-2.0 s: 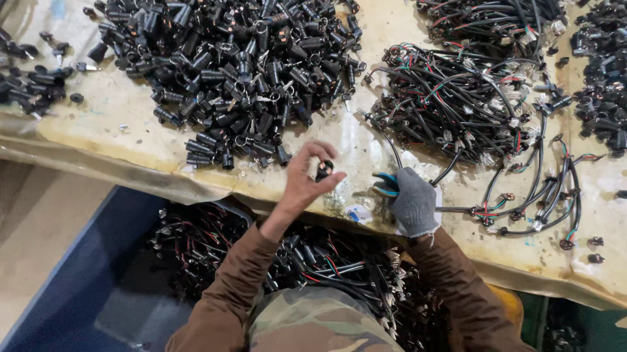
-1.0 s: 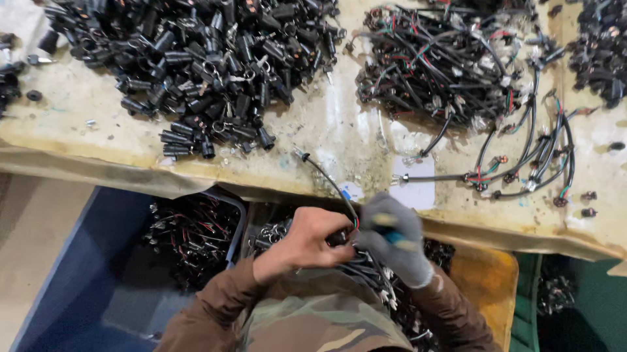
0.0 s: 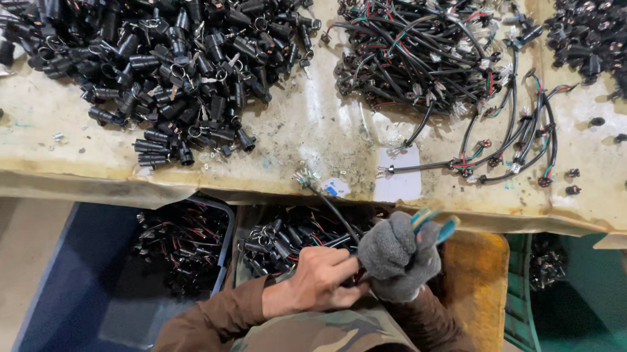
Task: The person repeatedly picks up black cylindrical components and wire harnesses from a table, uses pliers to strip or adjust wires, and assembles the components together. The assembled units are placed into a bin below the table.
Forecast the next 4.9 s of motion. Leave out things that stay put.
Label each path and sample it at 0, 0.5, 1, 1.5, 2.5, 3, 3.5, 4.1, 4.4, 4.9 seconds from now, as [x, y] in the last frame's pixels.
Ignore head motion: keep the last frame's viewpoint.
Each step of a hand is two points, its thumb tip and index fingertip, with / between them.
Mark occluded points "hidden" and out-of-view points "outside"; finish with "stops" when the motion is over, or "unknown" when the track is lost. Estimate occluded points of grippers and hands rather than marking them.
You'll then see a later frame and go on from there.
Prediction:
teal-handled pliers: [425, 233] [513, 143] [492, 129] [409, 125] [338, 154] [331, 130] stops
black lock cylinder: [351, 279] [286, 282] hidden hidden hidden hidden hidden hidden hidden hidden
black lock cylinder: [245, 140] [245, 140] [245, 140] [240, 122] [285, 159] [292, 183] [263, 194] [288, 196] [296, 198] [303, 206]
black wire harness: [335, 210] [349, 283] [330, 247] hidden hidden hidden hidden hidden hidden hidden
black wire harness: [423, 167] [423, 167] [423, 167] [410, 157] [384, 136] [374, 120] stops
small black switch insert: [573, 190] [573, 190] [573, 190] [573, 190] [573, 190] [573, 190] [482, 198] [387, 206] [346, 209] [342, 204]
left hand: [363, 285]/[354, 270] [304, 294]/[319, 280] [303, 282]/[317, 248] [245, 144]/[257, 131] [303, 170]/[285, 152] [306, 192]/[298, 172] [280, 197]/[270, 180] [285, 197]/[291, 173] [305, 207]/[300, 175] [314, 214]/[311, 192]
right hand: [442, 227]/[414, 249] [485, 134]/[503, 153] [468, 140]/[494, 144] [407, 110]/[407, 112] [330, 163]/[339, 145] [430, 128]/[466, 108] [572, 167]/[582, 174] [491, 197]/[472, 189] [364, 203]/[344, 198] [350, 201]/[337, 196]

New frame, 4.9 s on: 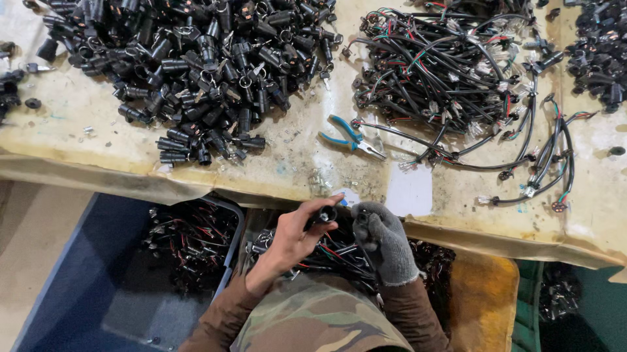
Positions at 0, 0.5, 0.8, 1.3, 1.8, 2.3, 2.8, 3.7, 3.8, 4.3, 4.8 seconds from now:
teal-handled pliers: [355, 141] [355, 141] [355, 141] [355, 141] [355, 141] [339, 155] [344, 152] [416, 253] [409, 257] [353, 255] [421, 265]
black lock cylinder: [322, 216] [335, 226] [339, 234] [338, 218] [289, 203] [291, 218] [325, 207] [339, 247] [350, 258] [331, 252] [338, 257]
black wire harness: [400, 133] [400, 133] [400, 133] [400, 133] [400, 133] [400, 133] [397, 143] [364, 196] [371, 193] [352, 194] [352, 205]
small black switch insert: [362, 217] [347, 223] hidden hidden hidden hidden hidden hidden hidden hidden hidden
left hand: [332, 225]/[330, 202] [338, 238]/[347, 208] [340, 245]/[345, 217] [334, 236]/[342, 208] [270, 192]/[300, 192] [288, 207]/[294, 212] [337, 214]/[344, 203] [349, 254]/[353, 238] [358, 265]/[359, 247] [340, 267]/[338, 253] [347, 258]/[347, 250]
right hand: [368, 214]/[355, 209] [351, 228]/[351, 217] [352, 233]/[352, 226] [362, 228]/[360, 224] [462, 161]/[505, 143] [335, 165]/[347, 154] [341, 148]/[350, 146] [361, 241]/[373, 239] [370, 266]/[378, 252] [349, 258]/[344, 240] [367, 251]/[380, 250]

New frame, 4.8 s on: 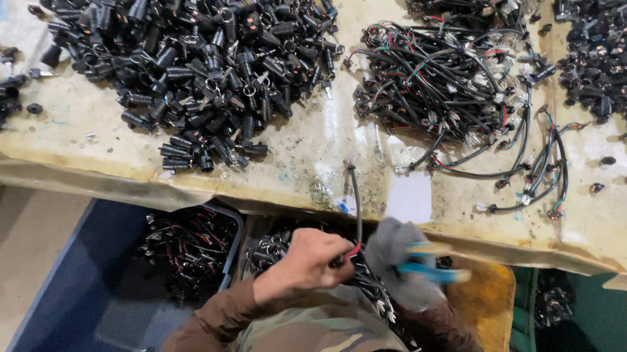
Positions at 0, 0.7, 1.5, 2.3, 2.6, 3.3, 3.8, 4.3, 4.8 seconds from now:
teal-handled pliers: [425, 266] [465, 197] [380, 177] [375, 237] [361, 225] [425, 234] [469, 198] [550, 133] hidden
black lock cylinder: [338, 261] [299, 281] hidden hidden hidden hidden hidden hidden hidden
black lock cylinder: [255, 150] [255, 150] [263, 148] [334, 233] [325, 232] [351, 275] [340, 247] [305, 259] [290, 280]
black wire harness: [358, 208] [372, 262] hidden hidden hidden hidden hidden hidden hidden
black wire harness: [476, 176] [476, 176] [423, 158] [360, 169] [329, 174] [358, 207] [362, 193] [342, 210] [355, 293]
left hand: [347, 262]/[348, 253] [318, 298]/[332, 291] [265, 161]/[265, 145] [348, 250]/[350, 235] [339, 242]/[327, 230] [365, 281]/[367, 267] [351, 251]/[350, 238] [323, 263]/[323, 249] [312, 305]/[325, 295]
right hand: [368, 255]/[381, 253] [440, 182]/[440, 196] [366, 182]/[371, 169] [355, 231]/[362, 218] [334, 224]/[343, 218] [424, 234]/[403, 255] [489, 184]/[477, 192] [549, 148]/[560, 148] unknown

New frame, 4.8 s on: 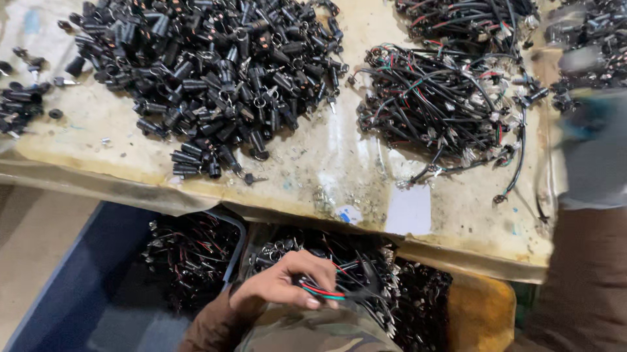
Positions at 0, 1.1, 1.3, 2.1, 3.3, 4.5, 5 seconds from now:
teal-handled pliers: hidden [513, 213] [483, 143] [352, 199] [349, 197] [405, 216] [381, 247]
black lock cylinder: hidden hidden hidden hidden hidden [325, 229] [346, 244]
black wire harness: hidden [457, 151] [397, 161] [377, 161] [379, 162] [400, 176] [348, 200]
left hand: [318, 305]/[331, 297] [289, 214]/[287, 193] [258, 155]/[220, 136] [290, 175]/[293, 157] [292, 137]/[272, 129] [331, 224]/[337, 229] [355, 268]/[354, 253]

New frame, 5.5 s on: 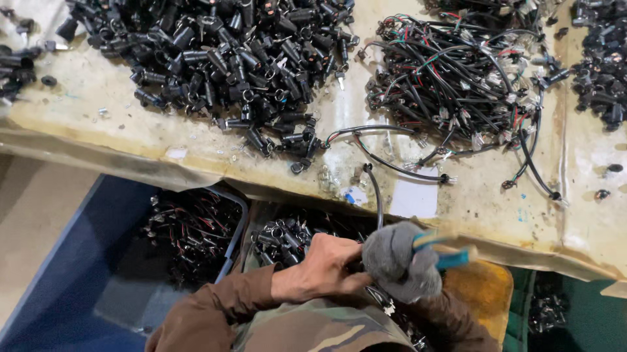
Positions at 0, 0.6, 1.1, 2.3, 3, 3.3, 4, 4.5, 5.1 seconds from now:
teal-handled pliers: [437, 252] [351, 143] [431, 214] [408, 173] [363, 222] [431, 250] [342, 132] [351, 178] [382, 158]
black lock cylinder: hidden hidden [320, 147] [340, 220] [335, 232] [359, 280] [328, 256] hidden hidden
black lock cylinder: hidden hidden hidden [295, 150] [295, 150] [295, 150] [295, 150] [311, 157] [347, 225]
black wire harness: [378, 198] [353, 260] hidden hidden hidden hidden hidden hidden hidden
black wire harness: [400, 170] [408, 171] [440, 146] [431, 124] [367, 170] [377, 205] [358, 279] hidden hidden
black wire harness: [370, 127] [370, 127] [370, 127] [370, 127] [370, 127] [370, 127] [392, 128] [403, 147] hidden
left hand: [372, 276]/[371, 256] [319, 265]/[333, 239] [325, 155]/[315, 139] [354, 235]/[353, 224] [345, 244]/[343, 228] [366, 292]/[369, 275] [313, 277]/[342, 268] [316, 168]/[314, 144] [361, 254]/[356, 225]
right hand: [438, 253]/[408, 260] [341, 144]/[357, 141] [424, 190]/[430, 179] [394, 175]/[406, 168] [346, 232]/[357, 223] [430, 270]/[406, 268] [327, 140]/[333, 130] [348, 181]/[352, 167] [358, 167]/[379, 151]

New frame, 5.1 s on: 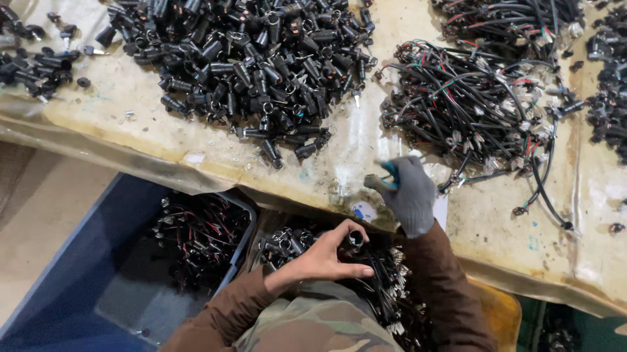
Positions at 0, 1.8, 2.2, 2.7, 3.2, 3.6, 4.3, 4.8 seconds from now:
teal-handled pliers: [389, 176] [389, 196] [389, 196] [389, 196] [387, 196] [385, 202] [386, 263] [382, 261]
black lock cylinder: [353, 241] [336, 226] [343, 228] [345, 236] [304, 206] [310, 220] [347, 252] [349, 265]
black wire harness: hidden [393, 155] [393, 155] [393, 155] [393, 155] [393, 155] [365, 187] [338, 202]
left hand: [365, 270]/[361, 241] [346, 235]/[348, 214] [351, 242]/[354, 208] [341, 245]/[354, 216] [319, 214]/[311, 192] [303, 212]/[323, 211] [356, 268]/[358, 253] [353, 285]/[347, 267]
right hand: [365, 184]/[386, 169] [435, 214]/[426, 219] [363, 219]/[364, 219] [358, 237]/[357, 227] [368, 206]/[387, 180] [371, 192]/[379, 184] [377, 252]/[375, 239] [361, 269]/[366, 258]

